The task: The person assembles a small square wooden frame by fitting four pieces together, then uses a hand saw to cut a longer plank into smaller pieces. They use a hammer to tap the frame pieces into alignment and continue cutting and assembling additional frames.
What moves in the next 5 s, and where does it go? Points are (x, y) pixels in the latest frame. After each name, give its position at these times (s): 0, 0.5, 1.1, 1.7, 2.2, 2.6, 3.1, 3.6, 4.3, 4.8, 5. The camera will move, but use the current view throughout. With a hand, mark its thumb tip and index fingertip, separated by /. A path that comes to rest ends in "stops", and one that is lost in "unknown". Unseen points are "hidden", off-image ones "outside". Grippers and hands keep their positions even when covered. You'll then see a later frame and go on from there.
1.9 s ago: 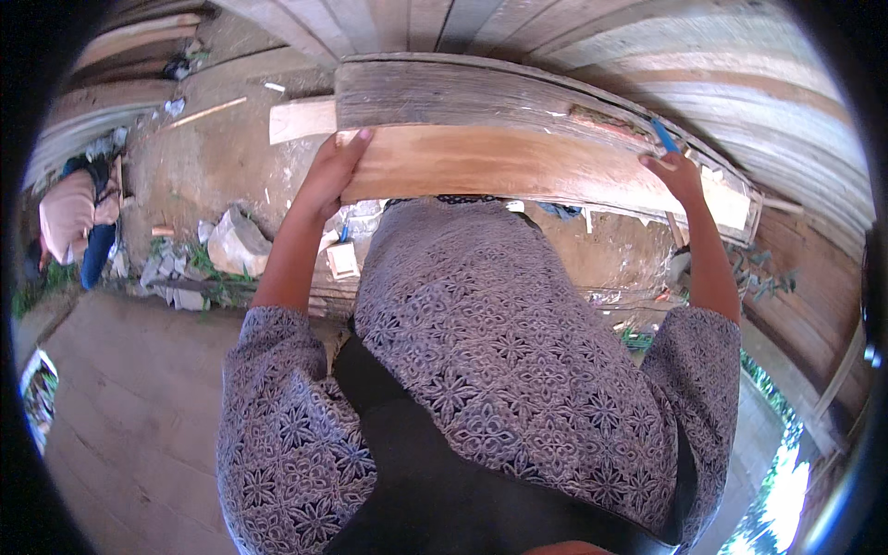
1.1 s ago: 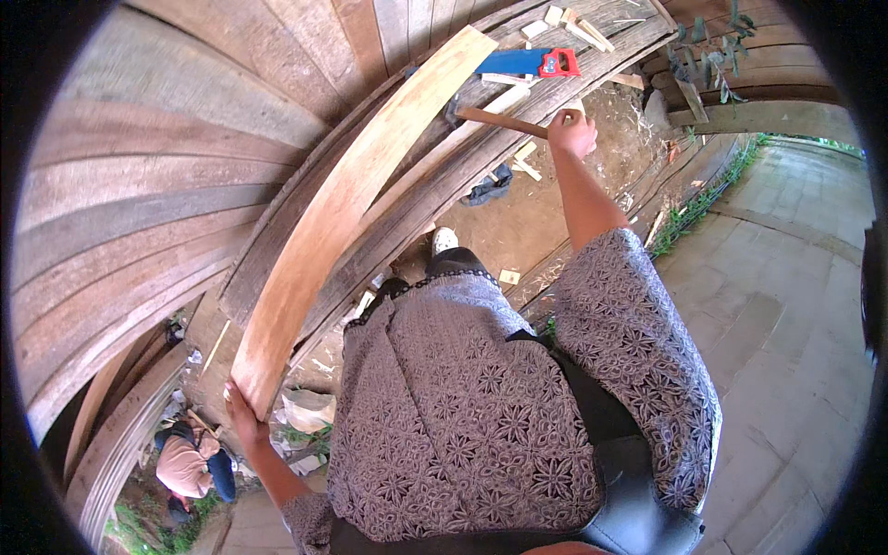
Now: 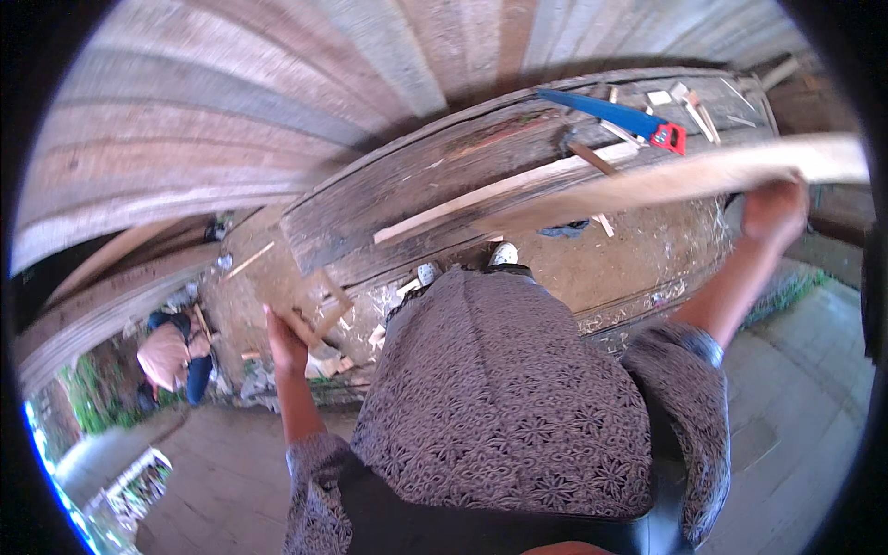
long pale wooden plank: (638, 187) (479, 201) (494, 240) (510, 243) (521, 244) (513, 249) (563, 243) (557, 214) (457, 194) (401, 205) (386, 216)
hand saw with red handle: (627, 119) (627, 119) (627, 119) (627, 119) (627, 119) (627, 119) (627, 119) (627, 119) (653, 118) (673, 160) (666, 171)
small square wooden frame: (316, 314) (325, 284) (350, 218) (360, 211) (359, 217) (362, 217) (358, 239) hidden hidden hidden hidden
left hand: (264, 308)/(290, 304) (256, 197)/(328, 182) (306, 235)/(334, 223) (337, 231)/(342, 218) (353, 237)/(345, 218) (352, 233)/(336, 221) (345, 258)/(342, 244) (306, 299)/(314, 290) (265, 359)/(282, 341) (267, 341)/(276, 333) (277, 328)/(284, 319)
right hand: (785, 168)/(774, 155) (642, 199)/(637, 177) (621, 214)/(615, 195) (627, 215)/(621, 194) (628, 219)/(621, 198) (632, 222)/(625, 202) (652, 205)/(648, 179) (690, 190)/(693, 188) (683, 166)/(687, 158) (697, 172)/(704, 176) (722, 193)/(723, 200)

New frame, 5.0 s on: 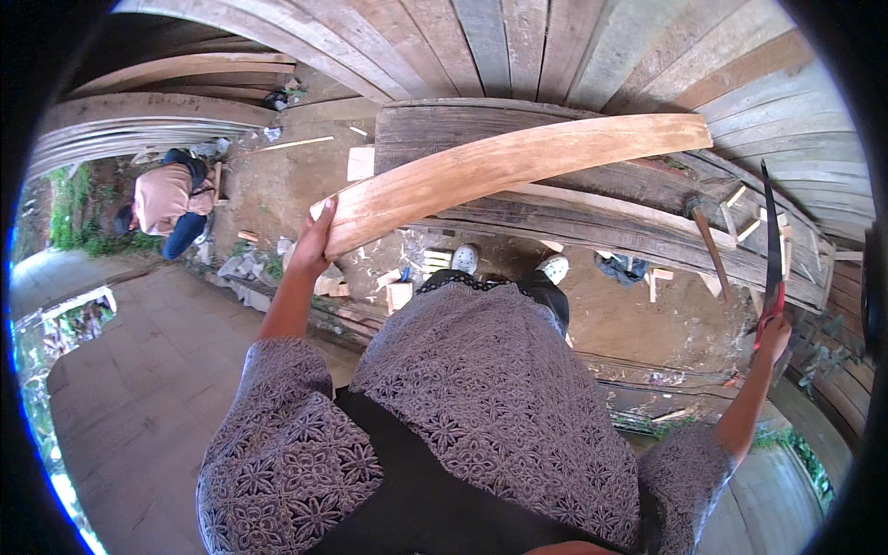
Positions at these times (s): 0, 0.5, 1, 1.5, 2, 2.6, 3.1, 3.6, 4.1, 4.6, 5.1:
long pale wooden plank: (506, 157) (512, 155) (533, 147) (542, 167) (544, 165) (555, 162) (532, 156) stops
hand saw with red handle: (773, 264) (698, 352) (639, 362) (626, 360) (618, 351) (605, 342) (593, 347) (589, 334) (608, 329) (482, 215) (447, 226)
small square wooden frame: hidden (385, 176) (421, 155) (422, 175) (425, 178) (429, 176) (416, 171) (423, 181) (426, 186) (427, 191) (413, 193)
left hand: (321, 202)/(329, 200) (395, 168)/(399, 173) (412, 160)/(406, 147) (412, 195)/(413, 189) (418, 202)/(418, 192) (426, 188)/(407, 178) (409, 188)/(404, 181) (413, 188)/(407, 185) (409, 175)/(404, 185) (404, 178)/(405, 192) (391, 179)/(394, 194)
right hand: (775, 313)/(772, 319) (686, 402)/(681, 398) (634, 404)/(626, 406) (625, 405)/(613, 409) (619, 397)/(611, 402) (611, 389)/(598, 398) (605, 393)/(595, 400) (603, 391)/(596, 397) (624, 389)/(621, 393) (510, 276)/(519, 282) (452, 257)/(462, 258)

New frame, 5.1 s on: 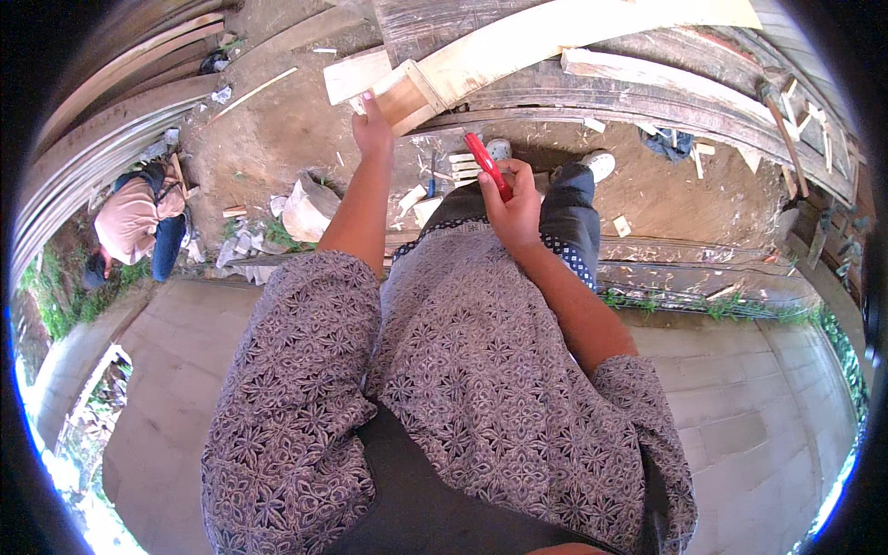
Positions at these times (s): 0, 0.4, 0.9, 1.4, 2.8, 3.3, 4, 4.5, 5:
hand saw with red handle: (465, 132) (469, 131) (460, 117) (457, 111) (477, 157) (459, 131) (478, 165) (435, 109) (450, 125)
small square wooden frame: (402, 100) (398, 99) (414, 93) (425, 84) (411, 91) (403, 89) stops
left hand: (367, 93)/(377, 109) (368, 91)/(370, 108) (444, 118)/(393, 65) (434, 99)/(399, 67) (422, 90)/(396, 69) (421, 89)/(396, 69) (417, 91)/(392, 70) (414, 90)/(387, 71) unknown
right hand: (483, 174)/(497, 171) (489, 174)/(499, 161) (490, 168)/(496, 139) (490, 170)/(497, 140) (503, 218)/(509, 192) (492, 189)/(496, 164) (507, 231)/(514, 205) (469, 163)/(473, 141) (480, 175)/(484, 152)

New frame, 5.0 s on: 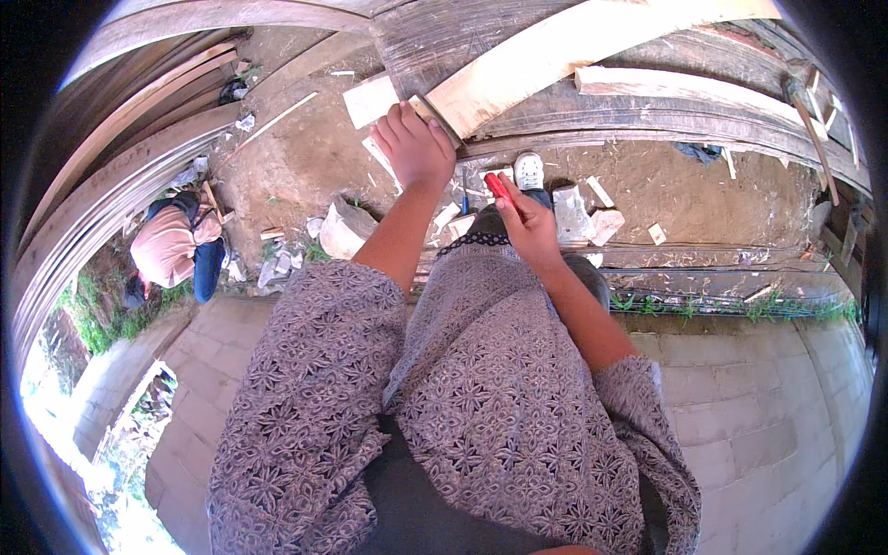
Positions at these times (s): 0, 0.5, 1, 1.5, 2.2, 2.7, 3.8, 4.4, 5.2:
long pale wooden plank: (557, 45) (559, 41) (558, 39) (561, 39) (574, 37) (574, 37) (581, 29) (504, 61) (455, 74)
hand saw with red handle: (469, 155) (468, 142) (470, 143) (480, 139) (687, 250) (670, 356) (741, 271) (679, 260) hidden
small square wooden frame: (414, 116) (417, 115) (417, 115) (425, 120) (425, 132) (595, 140) (730, 68) stops
right hand: (502, 206)/(505, 181) (497, 192)/(500, 168) (510, 203)/(512, 179) (528, 209)/(528, 188) (688, 331)/(683, 313) (660, 380)/(654, 374) (741, 310)/(730, 313) (708, 288)/(704, 288) (577, 224)/(589, 220)

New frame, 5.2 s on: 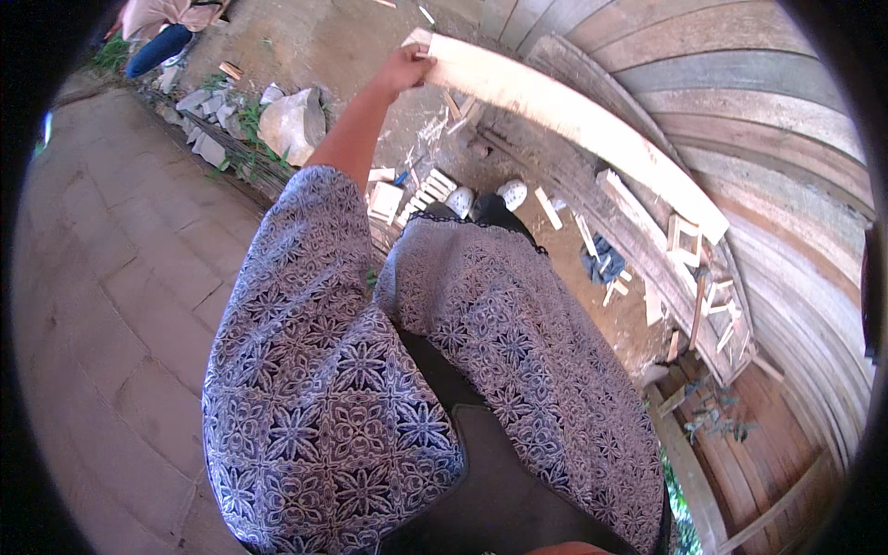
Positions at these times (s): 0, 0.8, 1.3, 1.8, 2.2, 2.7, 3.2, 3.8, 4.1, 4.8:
long pale wooden plank: (580, 119) (584, 110) (592, 126) (572, 91) (568, 89) (568, 89) (568, 89) (568, 89) (568, 89) (567, 100)
left hand: (435, 61)/(434, 56) (426, 46)/(425, 47) (474, 49)/(477, 49) (461, 42)/(468, 42) outside unknown
right hand: (534, 250)/(535, 255) (486, 181)/(491, 187) (457, 138)/(466, 152) (449, 162)/(457, 178) (442, 180)/(447, 194) (403, 200)/(403, 213) (376, 230)/(375, 237) (369, 265)/(376, 279) (384, 308)/(378, 311) (378, 361)/(364, 362)

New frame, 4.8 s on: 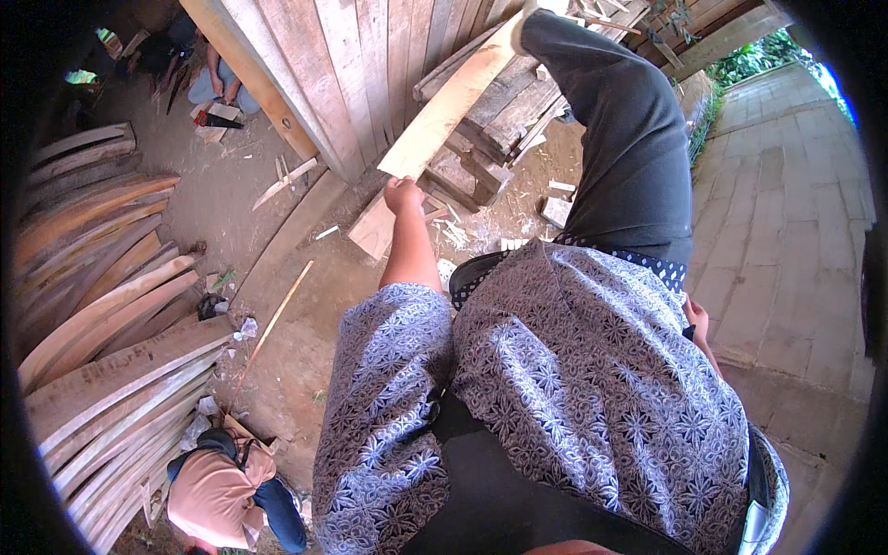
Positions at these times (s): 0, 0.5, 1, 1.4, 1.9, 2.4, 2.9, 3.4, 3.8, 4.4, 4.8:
long pale wooden plank: (458, 94) (437, 100) (441, 89) (444, 85) (444, 82) (442, 86) (443, 85) (446, 84) (439, 87) (454, 93) (449, 99)
hand saw with red handle: hidden (706, 166) (441, 152) (431, 157) (433, 158) (455, 161) (429, 139) (435, 139) (446, 137) (444, 150) (435, 154)
left hand: (399, 174)/(389, 174) (387, 188)/(371, 186) (409, 185)/(361, 157) (400, 193)/(366, 171) (398, 194)/(365, 172) (401, 194)/(367, 171) (399, 193)/(366, 168) (403, 192)/(365, 162) (404, 189)/(371, 159) (411, 196)/(393, 180) (415, 198)/(399, 188)
right hand: (681, 283)/(677, 299) (727, 196)/(725, 186) (501, 180)/(498, 168) (471, 180)/(472, 168) (476, 186)/(476, 172) (517, 196)/(512, 180) (486, 171)/(470, 148) (496, 179)/(481, 146) (515, 177)/(498, 140) (515, 178)/(494, 143) (493, 166)/(483, 143)

